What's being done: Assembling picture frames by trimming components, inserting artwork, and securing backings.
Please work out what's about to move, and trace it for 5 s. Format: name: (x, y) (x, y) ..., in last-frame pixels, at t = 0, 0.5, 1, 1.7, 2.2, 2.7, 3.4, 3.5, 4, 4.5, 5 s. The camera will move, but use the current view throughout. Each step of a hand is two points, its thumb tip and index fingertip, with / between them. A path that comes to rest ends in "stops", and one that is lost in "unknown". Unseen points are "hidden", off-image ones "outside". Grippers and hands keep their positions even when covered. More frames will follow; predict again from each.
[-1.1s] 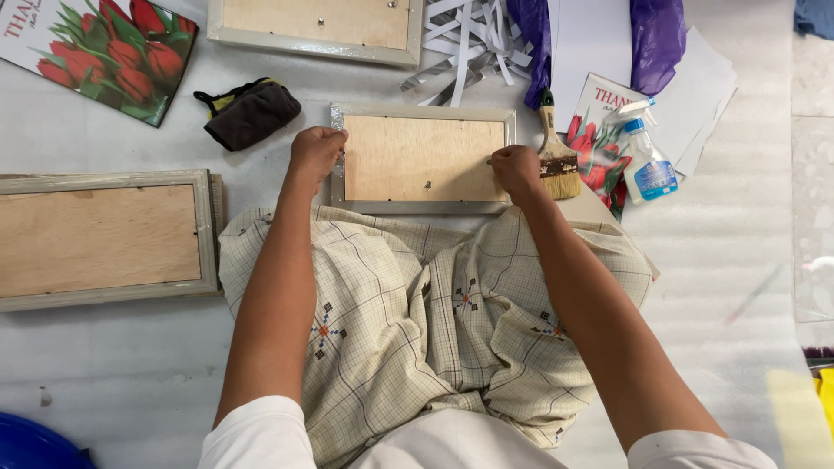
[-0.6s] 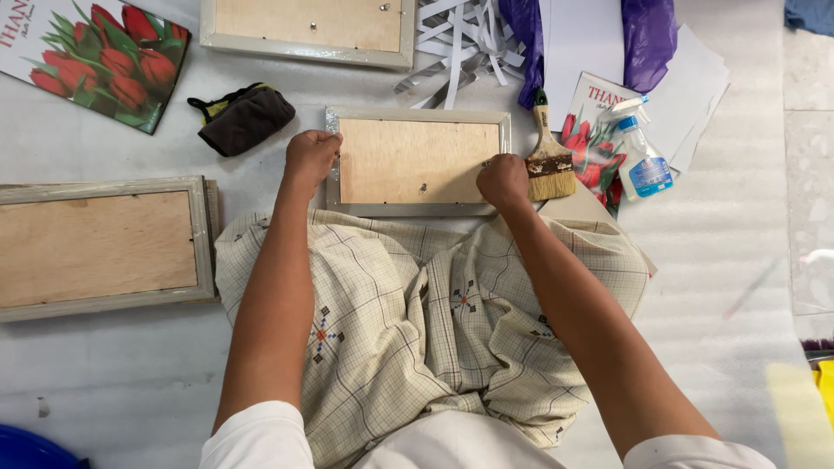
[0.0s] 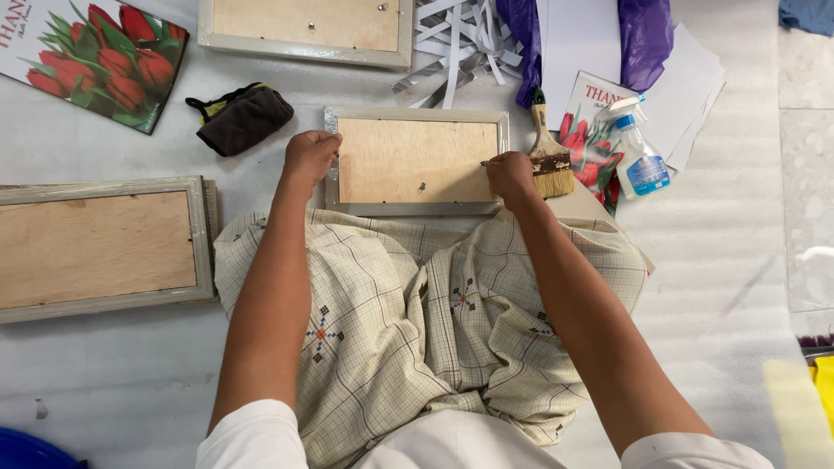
left hand: (340, 139)/(338, 143) (345, 142)/(333, 137) (344, 165)/(328, 159) stops
right hand: (493, 166)/(490, 173) (493, 170)/(493, 170) (503, 165)/(498, 158) (501, 159)/(499, 163) (494, 163)/(490, 169) (492, 163)/(495, 175) (493, 168)/(489, 167) (492, 168)/(489, 168) (488, 169)/(492, 170) (488, 168)/(499, 169) (494, 168)/(491, 170)

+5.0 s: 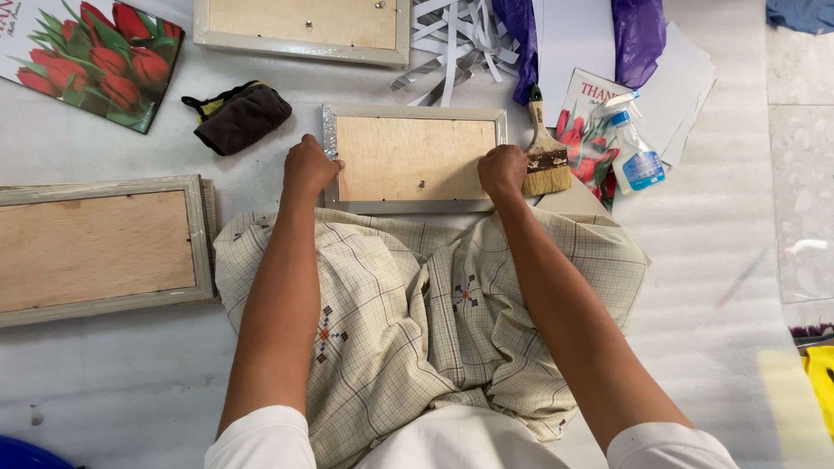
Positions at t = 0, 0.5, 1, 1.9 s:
right hand: (489, 161)/(486, 163) (480, 165)/(492, 161) (485, 163)/(493, 156) (494, 176)/(497, 175)

